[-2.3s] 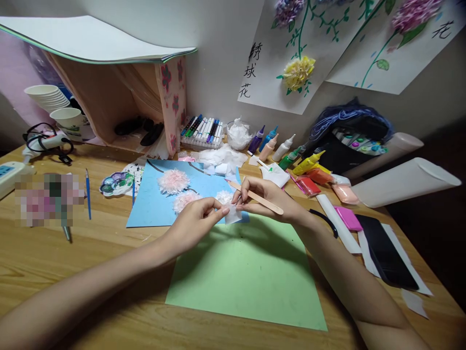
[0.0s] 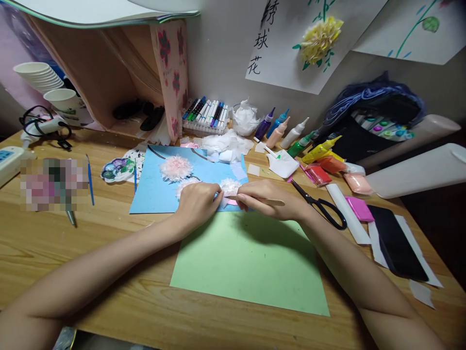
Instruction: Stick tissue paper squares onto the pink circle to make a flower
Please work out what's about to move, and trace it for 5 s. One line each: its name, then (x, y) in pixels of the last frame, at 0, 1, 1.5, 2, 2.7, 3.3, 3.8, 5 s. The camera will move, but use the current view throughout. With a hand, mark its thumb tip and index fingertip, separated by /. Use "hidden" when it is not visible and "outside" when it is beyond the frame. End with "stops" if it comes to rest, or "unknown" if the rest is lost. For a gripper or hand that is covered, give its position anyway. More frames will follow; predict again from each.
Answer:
wooden craft stick: (256, 200) (248, 193) (256, 184) (243, 202) (253, 192) (246, 196) (248, 176) (256, 182)
left hand: (222, 193)/(216, 196) (214, 192)/(210, 199) stops
right hand: (237, 197)/(242, 211) (232, 186)/(240, 203) (235, 176)/(243, 199) (227, 197)/(237, 207) (236, 185)/(245, 205) (231, 189)/(240, 204) (233, 168)/(237, 184) (247, 179)/(246, 179)

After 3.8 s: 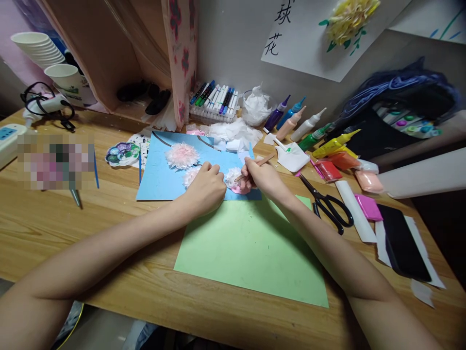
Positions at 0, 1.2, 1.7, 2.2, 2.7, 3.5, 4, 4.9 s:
wooden craft stick: (256, 166) (264, 173) (281, 174) (282, 194) (276, 206) (266, 177) (253, 160) (289, 193)
white tissue square: hidden hidden hidden hidden (281, 178) hidden hidden (256, 192)
white tissue square: (244, 156) (246, 157) (265, 159) (253, 193) (252, 183) (247, 178) hidden hidden
left hand: (221, 187)/(216, 192) (220, 185)/(215, 191) (224, 181)/(219, 186) (245, 189)/(240, 191) (243, 181)/(236, 185) (223, 171)/(218, 182) (223, 172)/(218, 181) (255, 190)/(250, 188)
right hand: (242, 157)/(245, 174) (254, 170)/(254, 170) (264, 171)/(270, 171) (269, 190)/(265, 191) (271, 196)/(260, 208) (257, 162)/(257, 188) (239, 149)/(250, 177) (265, 192)/(268, 190)

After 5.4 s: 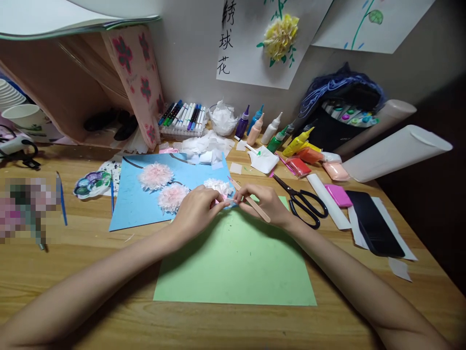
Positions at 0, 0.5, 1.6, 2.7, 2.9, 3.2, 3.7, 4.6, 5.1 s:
wooden craft stick: (251, 201) (267, 204) (244, 189) (243, 173) (250, 173) (244, 199) (248, 197) (237, 204) (218, 172)
white tissue square: (229, 203) (227, 197) (222, 192) hidden hidden hidden hidden hidden hidden
white tissue square: (236, 168) (236, 168) (236, 168) (234, 166) (233, 174) (219, 205) (218, 199) (214, 197) hidden
left hand: (228, 202)/(221, 207) (223, 199)/(219, 204) (204, 180)/(196, 187) (200, 178)/(194, 189) (201, 179)/(196, 187) (218, 202)/(215, 201) (210, 198)/(210, 204) (198, 181)/(202, 182) (198, 185)/(202, 185)
right hand: (238, 205)/(239, 202) (252, 196)/(247, 208) (239, 174)/(240, 199) (236, 172)/(235, 174) (237, 175)/(239, 174) (226, 201)/(228, 198) (237, 193)/(231, 197) (229, 195)/(228, 210) (205, 164)/(215, 184)

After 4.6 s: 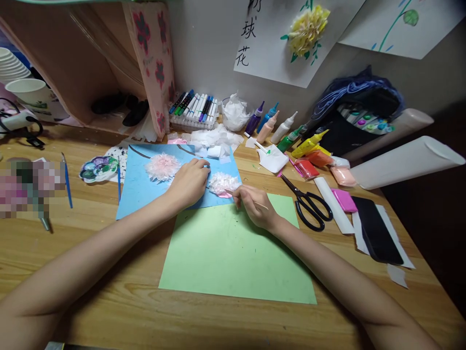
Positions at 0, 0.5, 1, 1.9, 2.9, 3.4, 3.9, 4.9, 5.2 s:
wooden craft stick: (248, 199) (230, 166) (269, 156) (245, 185) (248, 171) (233, 160) (259, 173) (251, 204) (249, 201)
white tissue square: hidden hidden hidden hidden hidden (222, 152) (230, 179) (226, 189) (226, 189)
left hand: (207, 174)/(210, 175) (206, 178)/(209, 179) (201, 179)/(208, 181) (201, 179)/(209, 181) (199, 179)/(209, 181) (196, 180)/(207, 181) (228, 179)/(225, 172) (207, 173)/(212, 175) (203, 178)/(212, 173)
right hand: (241, 189)/(237, 205) (217, 157)/(225, 177) (246, 145)/(249, 174) (233, 173)/(239, 197) (234, 158)/(239, 181) (228, 161)/(227, 165) (241, 175)/(246, 173) (246, 197)/(237, 210) (244, 192)/(240, 209)

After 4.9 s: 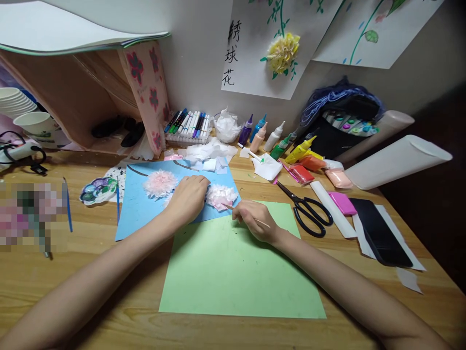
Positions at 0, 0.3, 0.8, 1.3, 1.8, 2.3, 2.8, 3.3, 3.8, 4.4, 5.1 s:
wooden craft stick: (248, 216) (246, 212) (230, 183) (260, 183) (229, 176) (248, 206) (243, 224) (240, 216) (247, 230) (238, 217) (218, 176)
white tissue square: hidden hidden hidden hidden (218, 167) (222, 201) (215, 222) (218, 214) (217, 207) (218, 204) hidden
left hand: (204, 187)/(209, 188) (200, 192)/(208, 186) (197, 193)/(206, 187) (196, 195)/(207, 189) (194, 195)/(206, 189) (219, 211)/(219, 205) (210, 216)/(208, 218) (211, 211)/(209, 215) (213, 203)/(208, 207) (202, 189)/(208, 191) (191, 198)/(208, 190)
right hand: (242, 209)/(235, 222) (240, 204)/(238, 221) (216, 171)/(228, 195) (249, 169)/(247, 190) (225, 173)/(221, 176) (229, 208)/(234, 204) (237, 218)/(233, 231) (234, 211)/(229, 222) (245, 225)/(237, 235) (230, 211)/(228, 223) (203, 166)/(215, 189)

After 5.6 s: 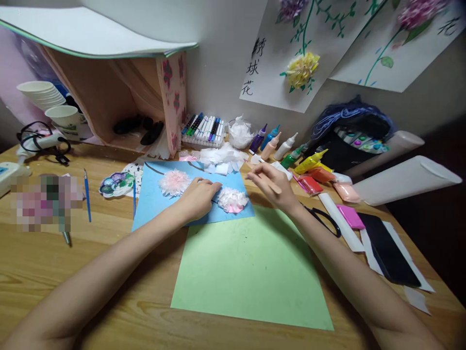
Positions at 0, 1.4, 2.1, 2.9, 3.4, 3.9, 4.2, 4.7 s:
wooden craft stick: (266, 180) (246, 186) (267, 192) (259, 224) (257, 223) (251, 211) (243, 180) (261, 194)
white tissue square: hidden (225, 178) (237, 193) (234, 209) (237, 207) hidden hidden hidden
left hand: (203, 197)/(220, 190) (221, 174)/(221, 178) (236, 186)/(233, 190) (232, 204)/(228, 207) (220, 189)/(222, 186) (215, 195)/(219, 193) stops
right hand: (250, 174)/(251, 180) (234, 183)/(233, 183) (247, 193)/(251, 191) (251, 218)/(256, 232) (246, 216)/(249, 229) (239, 205)/(244, 221) (227, 172)/(238, 193) (246, 180)/(249, 205)

